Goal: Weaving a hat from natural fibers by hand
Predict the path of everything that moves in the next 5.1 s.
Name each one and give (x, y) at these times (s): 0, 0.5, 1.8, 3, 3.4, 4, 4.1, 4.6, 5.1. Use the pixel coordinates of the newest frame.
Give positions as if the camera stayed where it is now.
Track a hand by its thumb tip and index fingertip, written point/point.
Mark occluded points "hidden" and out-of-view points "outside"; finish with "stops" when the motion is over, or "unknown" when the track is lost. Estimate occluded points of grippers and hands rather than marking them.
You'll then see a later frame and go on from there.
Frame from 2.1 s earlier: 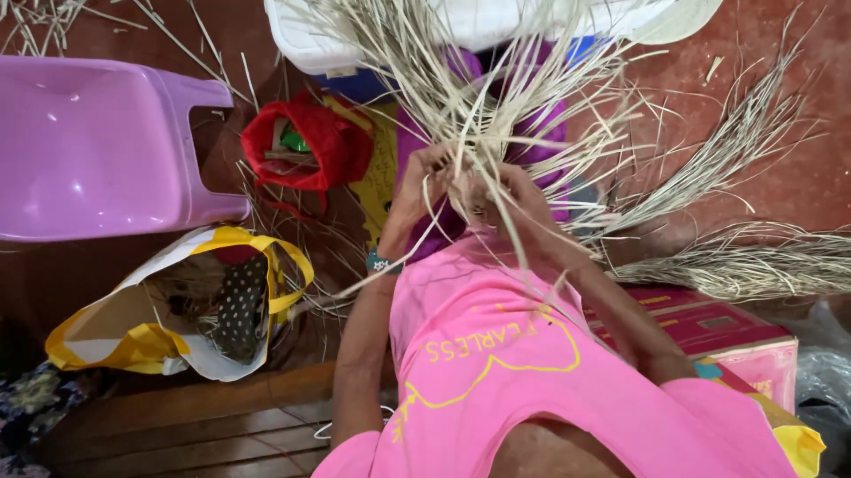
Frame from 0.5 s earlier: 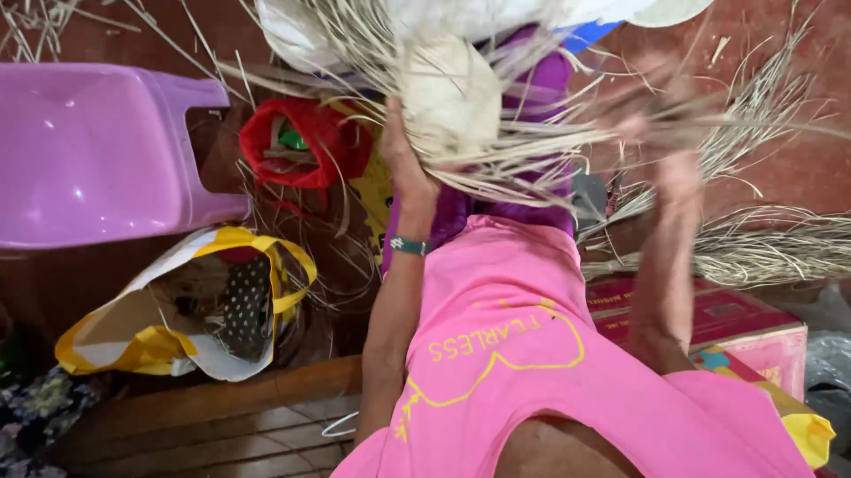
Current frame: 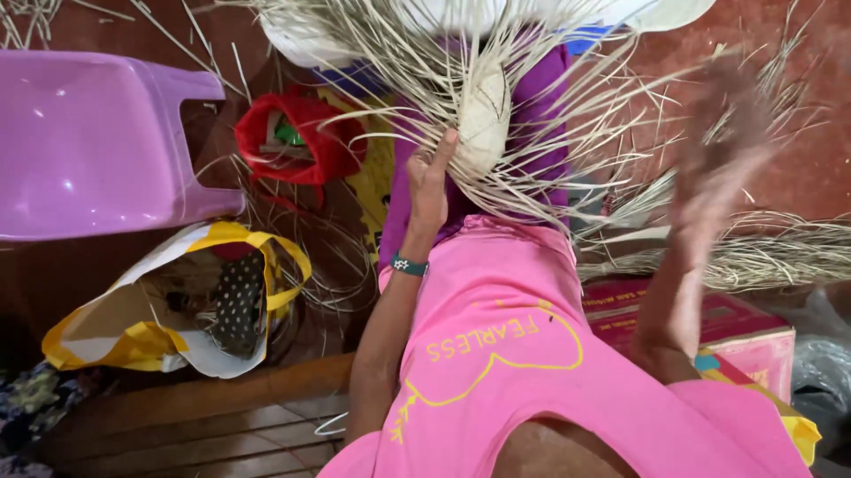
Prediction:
partly woven straw hat: (480, 117) (474, 121) (473, 127) (473, 148) (480, 147) (481, 150) (477, 155) (486, 156) (494, 161)
left hand: (456, 137)/(436, 159) (431, 163)/(422, 148) (440, 148)/(435, 146) (455, 155)/(455, 153) (477, 153)/(484, 150) (439, 194)/(449, 190) (444, 171)/(437, 172) (465, 153)/(465, 155) (477, 163)/(480, 160)
right hand: (701, 95)/(713, 74) (438, 175)/(429, 157) (605, 109)/(626, 74) (395, 131)/(379, 84) unknown

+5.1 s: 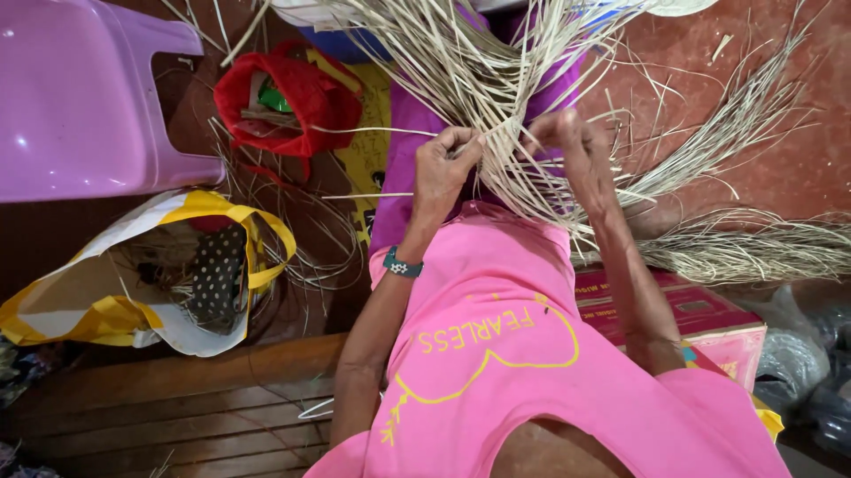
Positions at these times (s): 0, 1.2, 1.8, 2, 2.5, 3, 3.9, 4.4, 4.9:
left hand: (482, 142)/(485, 139) (491, 158)/(496, 151) (488, 151)/(488, 140) (491, 167)/(498, 156) (474, 170)/(487, 159) (471, 159)/(481, 154) (477, 165)/(486, 156) (486, 166)/(485, 157) (478, 164)/(488, 154)
right hand: (540, 120)/(527, 136) (509, 149)/(499, 141) (502, 144)/(497, 134) (497, 145)/(490, 135) (485, 157)/(478, 144) (488, 178)/(478, 164) (487, 168)/(483, 155) (487, 158)/(483, 139) (492, 158)/(482, 147)

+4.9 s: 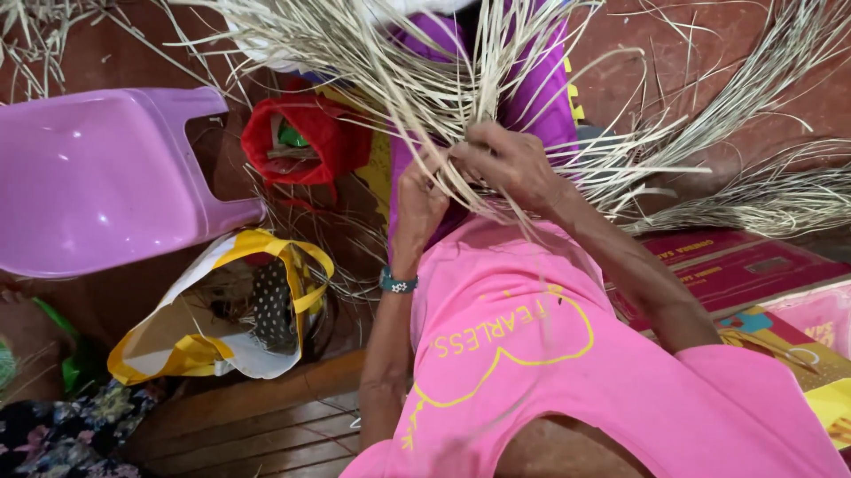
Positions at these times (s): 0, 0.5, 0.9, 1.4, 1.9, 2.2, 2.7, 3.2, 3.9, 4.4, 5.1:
partly woven straw hat: (479, 135) (477, 131) (479, 125) (481, 121) (486, 128) (489, 136) (494, 135) (479, 124) (479, 117) (480, 129) (475, 114)
left hand: (460, 169)/(466, 158) (461, 158)/(457, 152) (464, 156)/(467, 140) (456, 146)/(461, 140) (473, 141)/(472, 126) (379, 81)/(375, 90) (343, 69)/(380, 92) (447, 137)/(451, 155) (436, 111)/(441, 121) (443, 142)/(459, 139) (454, 148)/(445, 138)
right hand: (469, 162)/(458, 153) (477, 173)/(467, 162) (471, 143)/(470, 132) (475, 171)/(466, 138) (471, 199)/(473, 159) (534, 166)/(543, 128) (600, 85)/(635, 73) (466, 167)/(473, 184) (467, 161)/(468, 173) (469, 176)/(478, 180) (463, 157)/(454, 133)

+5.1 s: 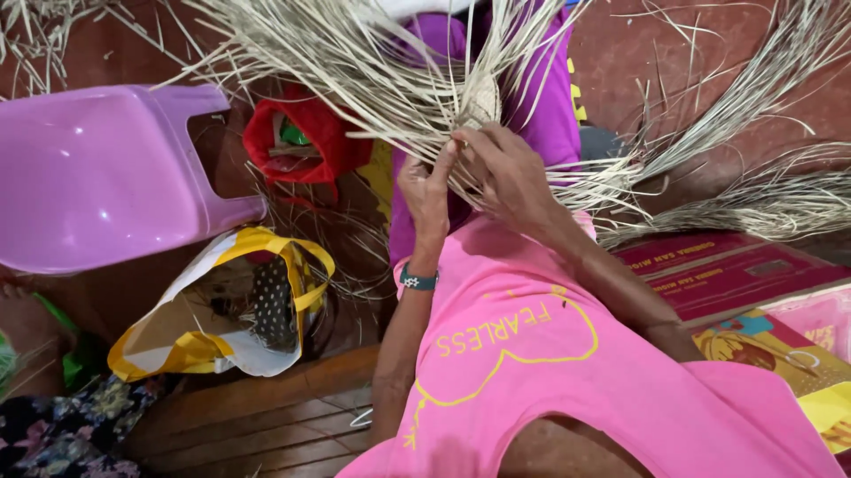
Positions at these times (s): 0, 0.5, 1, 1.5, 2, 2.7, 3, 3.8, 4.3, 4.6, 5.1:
partly woven straw hat: (477, 114) (470, 117) (483, 125) (478, 127) (479, 153) (491, 157) (489, 154) (478, 147) (475, 148) (474, 145) (479, 137)
left hand: (456, 148)/(447, 138) (467, 132)/(439, 86) (458, 131)/(432, 88) (435, 204)/(439, 203) (451, 168)/(456, 172) (468, 175)/(471, 171) (469, 177)/(475, 170) (459, 182)/(468, 177) (458, 187)/(450, 174) (453, 180)/(454, 173) (469, 182)/(471, 176)
right hand: (464, 157)/(456, 133) (460, 135)/(459, 127) (426, 148)/(430, 112) (459, 139)/(458, 134) (497, 125)/(502, 129) (485, 162)/(486, 156) (485, 184)/(468, 167) (464, 169)/(448, 154) (460, 171)/(448, 155) (459, 171)/(446, 161) (457, 183)/(448, 171)

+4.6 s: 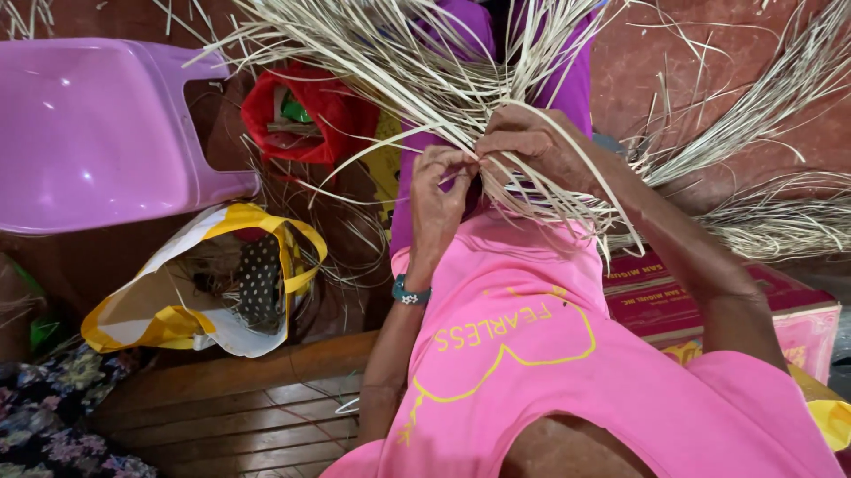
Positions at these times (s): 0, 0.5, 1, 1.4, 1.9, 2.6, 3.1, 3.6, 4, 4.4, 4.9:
partly woven straw hat: (500, 135) (507, 128) (511, 132) (517, 125) (517, 128) (522, 136) (515, 129) (515, 128) (513, 132) stops
left hand: (472, 170)/(476, 163) (489, 174)/(491, 168) (469, 165)/(475, 155) (481, 170)/(488, 159) (476, 168)/(490, 166) (487, 168)/(496, 168) (491, 173)/(489, 162) (485, 168)/(488, 162) (477, 161)/(481, 162) (479, 159)/(482, 158) (488, 172)/(493, 164)
right hand: (484, 161)/(471, 149) (482, 173)/(473, 159) (489, 193)/(480, 174) (487, 172)/(485, 161) (505, 193)/(494, 172) (511, 181)/(499, 173) (497, 173)/(487, 158) (492, 163)/(484, 147) (522, 196)/(508, 191) (511, 164)/(507, 154) (513, 169)/(493, 157)

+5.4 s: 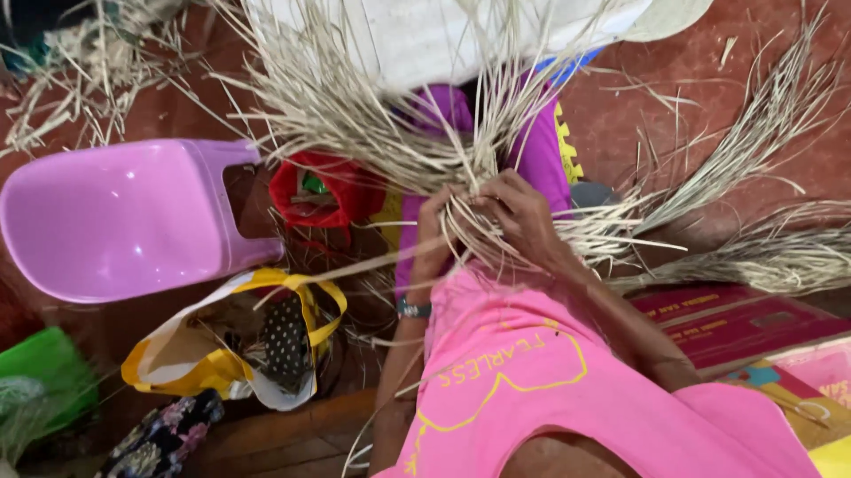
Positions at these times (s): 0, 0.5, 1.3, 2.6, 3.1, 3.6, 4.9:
partly woven straw hat: (479, 181) (480, 175) (463, 171) (455, 165) (453, 172) (460, 178) (453, 178)
left hand: (463, 199)/(467, 194) (459, 191)/(470, 185) (313, 134)/(311, 137) (433, 190)/(437, 189) (427, 201)/(400, 182) (442, 185)/(413, 168) (425, 213)/(427, 219)
right hand: (476, 204)/(473, 197) (452, 240)/(461, 206) (598, 189)/(638, 153) (437, 192)/(427, 188) (426, 207)/(428, 195) (389, 234)/(390, 224) (443, 189)/(436, 184)

